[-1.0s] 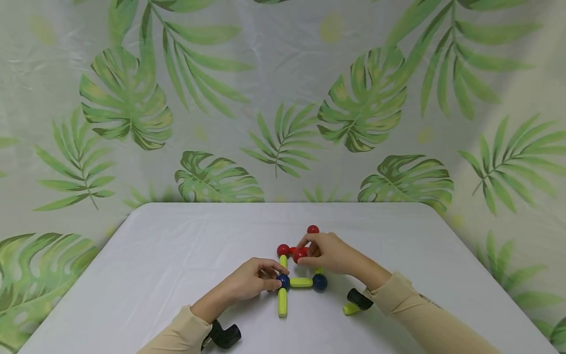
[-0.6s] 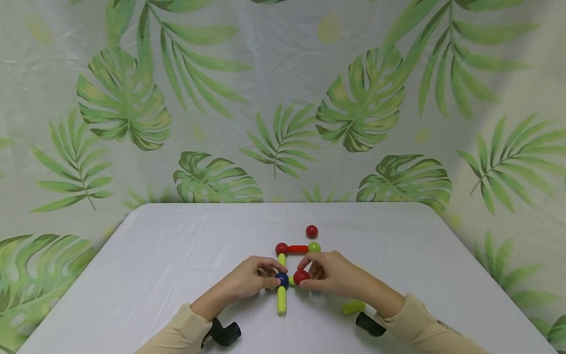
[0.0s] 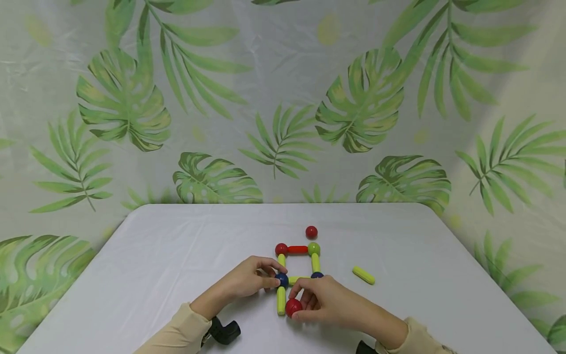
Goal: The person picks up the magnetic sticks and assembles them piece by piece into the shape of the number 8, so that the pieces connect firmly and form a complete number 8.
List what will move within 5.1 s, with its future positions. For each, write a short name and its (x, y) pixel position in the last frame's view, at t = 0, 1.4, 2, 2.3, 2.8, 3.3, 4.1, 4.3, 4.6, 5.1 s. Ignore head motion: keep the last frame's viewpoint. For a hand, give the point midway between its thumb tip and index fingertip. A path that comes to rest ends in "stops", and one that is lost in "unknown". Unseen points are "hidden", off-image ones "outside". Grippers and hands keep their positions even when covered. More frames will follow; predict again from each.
red magnetic ball: (294, 308) (284, 321) stops
left hand: (287, 277) (287, 277) (287, 277) (287, 277) (289, 276) (292, 290) (293, 323) stops
right hand: (296, 307) (286, 321) (284, 321) (283, 321) (287, 320) (309, 314) (348, 304) (356, 306) (359, 307) (360, 308)

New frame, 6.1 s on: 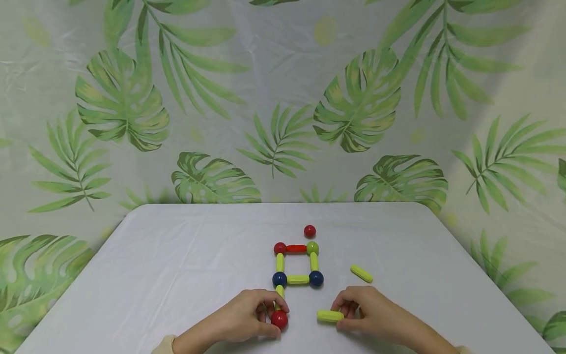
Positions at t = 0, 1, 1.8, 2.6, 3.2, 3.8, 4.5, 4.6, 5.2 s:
yellow-green magnetic stick: (331, 316) (305, 324) (301, 323) (301, 319) stops
right hand: (338, 318) (312, 326) (308, 324) (309, 320) (311, 316) (320, 261) (315, 227) (314, 228) (310, 230)

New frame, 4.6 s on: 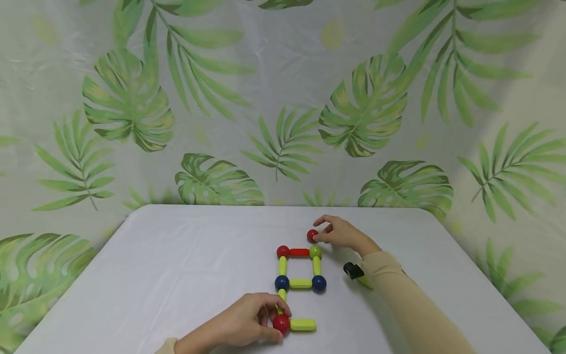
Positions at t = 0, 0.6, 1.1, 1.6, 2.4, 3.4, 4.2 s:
red magnetic ball: (313, 236) (312, 235) (313, 234) (312, 234) (314, 235) (323, 239) (330, 272)
right hand: (317, 232) (313, 234) (314, 233) (314, 233) (317, 234) (325, 238) (330, 271)

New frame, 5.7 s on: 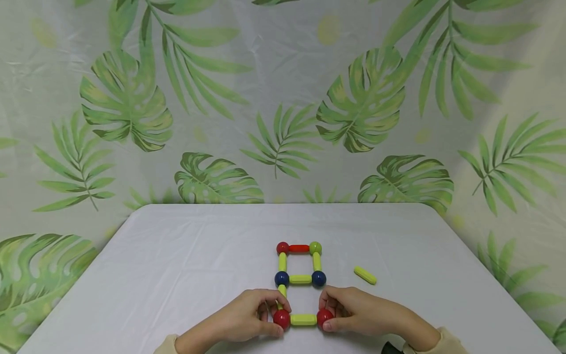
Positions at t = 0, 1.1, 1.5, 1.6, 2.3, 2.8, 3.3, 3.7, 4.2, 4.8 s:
yellow-green magnetic stick: (365, 275) (365, 275) (365, 275) (365, 275) (365, 275) (365, 275) (364, 275) (362, 276) (346, 278) (330, 285)
left hand: (291, 320) (287, 283) (287, 280) (288, 281) (290, 280) stops
right hand: (325, 316) (325, 316) (325, 317) (326, 317) (357, 271) (366, 272) (363, 275) (362, 274) (348, 275) (334, 286)

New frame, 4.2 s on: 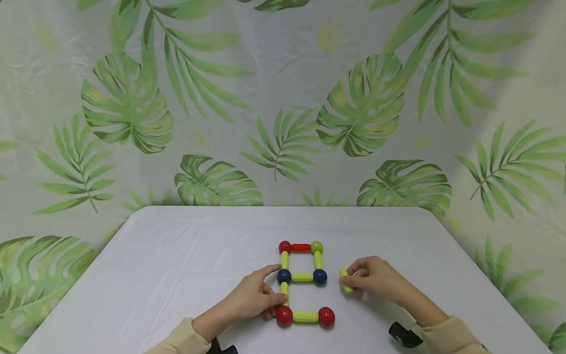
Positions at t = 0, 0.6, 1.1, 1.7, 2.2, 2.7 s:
yellow-green magnetic stick: (346, 281) (330, 289) (326, 293) stops
right hand: (347, 278) (333, 289) (329, 292) stops

